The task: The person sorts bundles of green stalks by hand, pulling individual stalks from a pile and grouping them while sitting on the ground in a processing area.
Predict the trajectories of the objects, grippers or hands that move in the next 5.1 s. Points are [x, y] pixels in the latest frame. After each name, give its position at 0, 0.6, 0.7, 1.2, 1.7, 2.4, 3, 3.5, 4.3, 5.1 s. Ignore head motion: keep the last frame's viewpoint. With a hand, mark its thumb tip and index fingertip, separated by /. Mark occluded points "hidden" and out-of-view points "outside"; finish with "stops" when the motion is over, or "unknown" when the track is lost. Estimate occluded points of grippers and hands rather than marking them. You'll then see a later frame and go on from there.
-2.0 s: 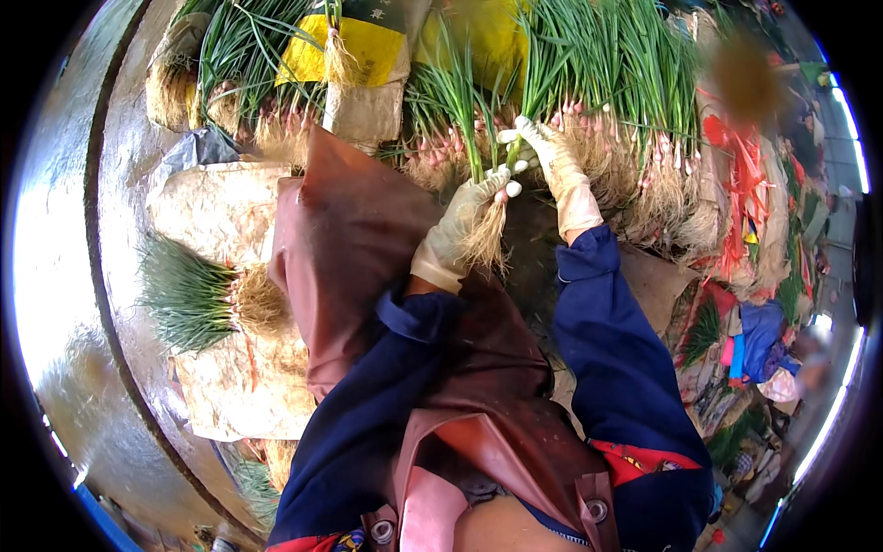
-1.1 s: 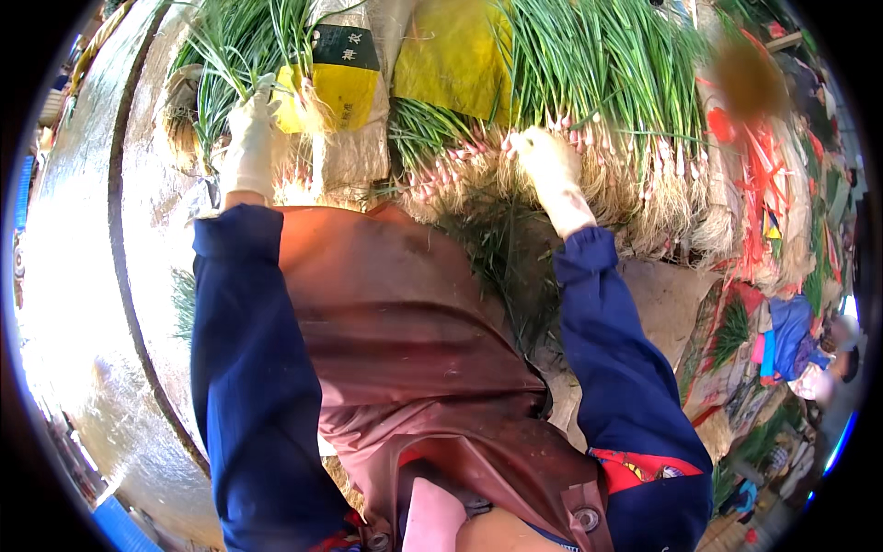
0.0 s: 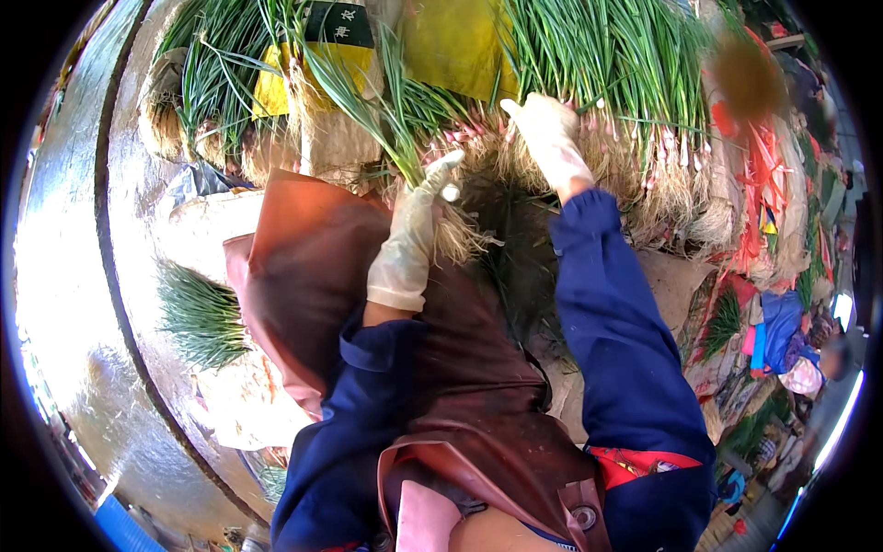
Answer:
bunch of green garlic stalks: [413, 172] [450, 178] [449, 179] [459, 188] [460, 207] [450, 177] [444, 173] [462, 178] [445, 193] [462, 177]
left hand: [446, 168]/[454, 160] [477, 178]/[482, 181] [477, 179]/[483, 183] [481, 195]/[503, 201] [485, 212]/[503, 203] [475, 178]/[477, 175] [466, 173]/[477, 163] [483, 183]/[489, 182] [465, 205]/[481, 194] [491, 188]/[494, 183]
right hand: [507, 111]/[531, 131] [485, 136]/[465, 145] [487, 135]/[468, 140] [518, 157]/[509, 160] [575, 143]/[573, 150] [497, 172]/[509, 169] [516, 129]/[530, 137] [488, 212]/[498, 208] [537, 247]/[552, 247] [487, 148]/[497, 156]

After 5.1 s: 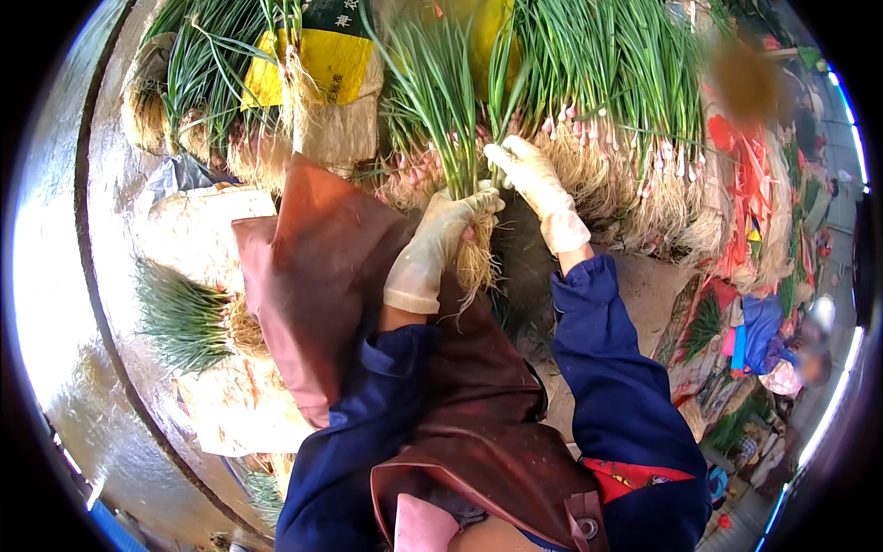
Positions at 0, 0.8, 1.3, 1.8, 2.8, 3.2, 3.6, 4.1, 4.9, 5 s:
bunch of green garlic stalks: [462, 179] [460, 183] [464, 178] [462, 186] [452, 177] [469, 190] [478, 198] stops
left hand: [493, 192]/[494, 186] [483, 201]/[494, 184] [493, 191]/[494, 183] [488, 202]/[496, 200] [484, 182]/[489, 181] [496, 206]/[495, 203] [499, 211]/[509, 205] [486, 217]/[509, 204] [504, 205]/[505, 202] [506, 211]/[506, 209]
right hand: [489, 150]/[496, 159] [508, 127]/[521, 136] [491, 223]/[500, 209] [499, 155]/[509, 165] [516, 137]/[517, 147] [503, 162]/[522, 170] [545, 226]/[544, 215] [515, 189]/[514, 191] [514, 163]/[516, 170] [506, 169]/[513, 174]

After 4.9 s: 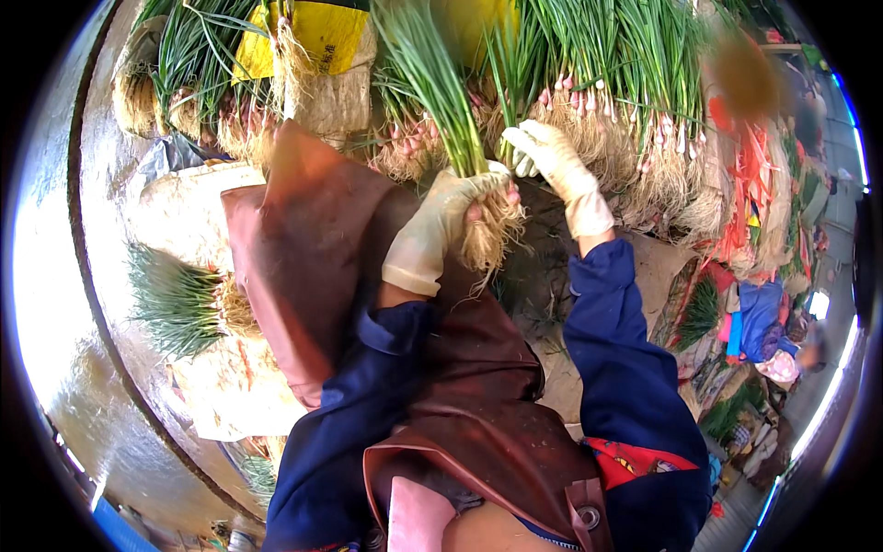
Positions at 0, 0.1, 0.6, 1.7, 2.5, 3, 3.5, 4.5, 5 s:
bunch of green garlic stalks: [469, 159] [473, 165] [466, 163] [460, 155] [458, 158] [455, 161] [448, 162] [456, 168] [440, 162]
left hand: [500, 173]/[502, 172] [502, 180]/[502, 178] [497, 174]/[496, 170] [472, 165]/[495, 165] [498, 175]/[496, 175] [492, 181]/[498, 182] [469, 176]/[485, 172] [491, 187]/[489, 187] [460, 187]/[479, 167]
right hand: [510, 132]/[513, 140] [502, 138]/[509, 144] [510, 122]/[506, 131] [499, 110]/[480, 113] [508, 132]/[499, 80] [489, 149]/[460, 99] [643, 81]/[627, 56] [514, 157]/[505, 169] [513, 206]/[528, 202]

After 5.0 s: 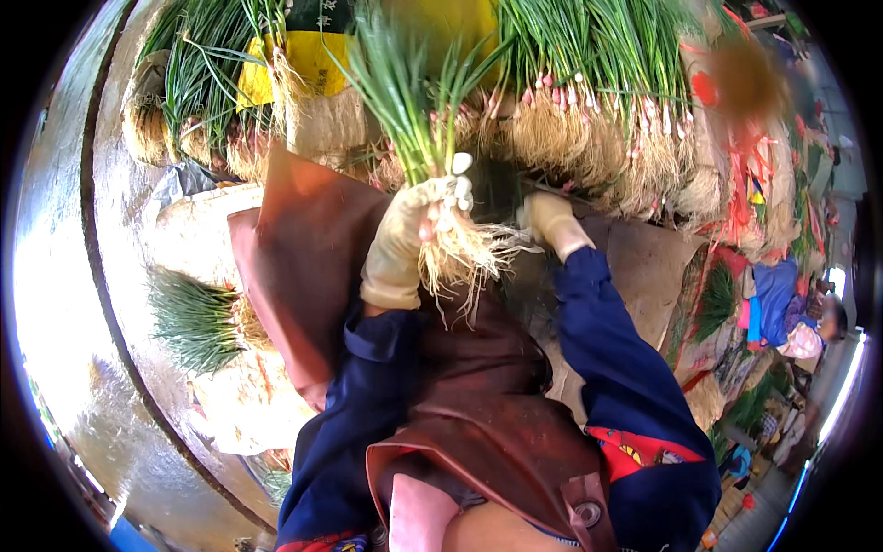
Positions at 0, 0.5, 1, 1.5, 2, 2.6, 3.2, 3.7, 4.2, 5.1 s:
bunch of green garlic stalks: [429, 166] [416, 152] [435, 157] [412, 149] [433, 150] [441, 158] [421, 150] [436, 150] [445, 149] [447, 151]
left hand: [448, 187]/[467, 168] [455, 160]/[458, 154] [467, 165]/[476, 159] [438, 158]/[451, 147] [463, 153]/[467, 145] [469, 170]/[480, 166] [455, 160]/[463, 152] [462, 168]/[473, 156] [475, 161]/[485, 149] [468, 170]/[476, 155]
right hand: [511, 207]/[527, 201] [484, 109]/[494, 121] [468, 113]/[463, 119] [512, 171]/[524, 181] [494, 130]/[492, 137] [489, 123]/[495, 136] [475, 103]/[481, 107] [473, 163]/[475, 167] [540, 140]/[551, 144] [527, 177]/[537, 176]

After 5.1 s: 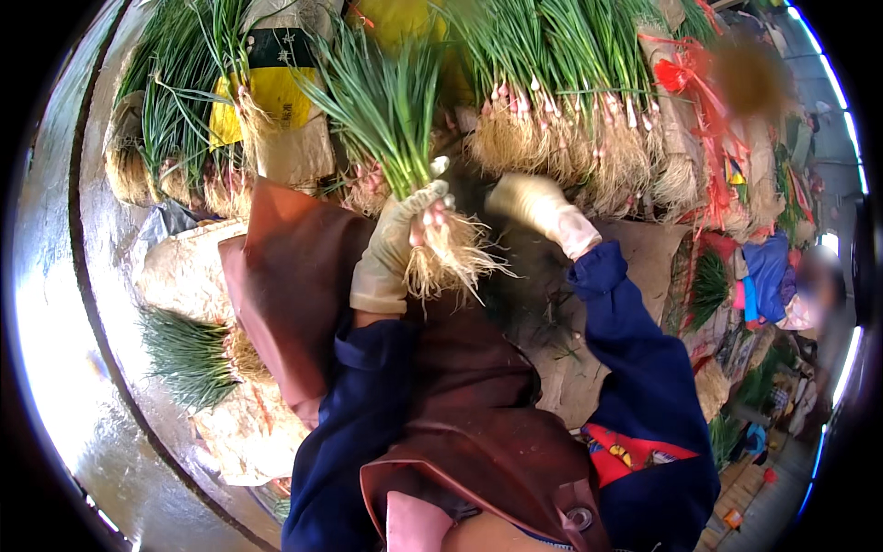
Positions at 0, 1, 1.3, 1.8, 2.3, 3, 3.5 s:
bunch of green garlic stalks: [410, 174] [423, 177] [421, 174] [412, 173] [411, 171] [439, 179] [418, 186]
single green garlic stalk: hidden hidden hidden hidden [556, 152] [477, 135] hidden
left hand: [431, 190]/[439, 174] [445, 194]/[465, 183] [439, 190]/[455, 179] [430, 187]/[444, 166] [431, 182]/[446, 163] [456, 194]/[474, 187] [435, 194]/[455, 187]
right hand: [494, 190]/[505, 187] [454, 149]/[448, 153] [468, 157]/[463, 164] [556, 95]/[562, 105] [565, 208]/[561, 209] [474, 157]/[477, 160] [516, 183]/[525, 178]

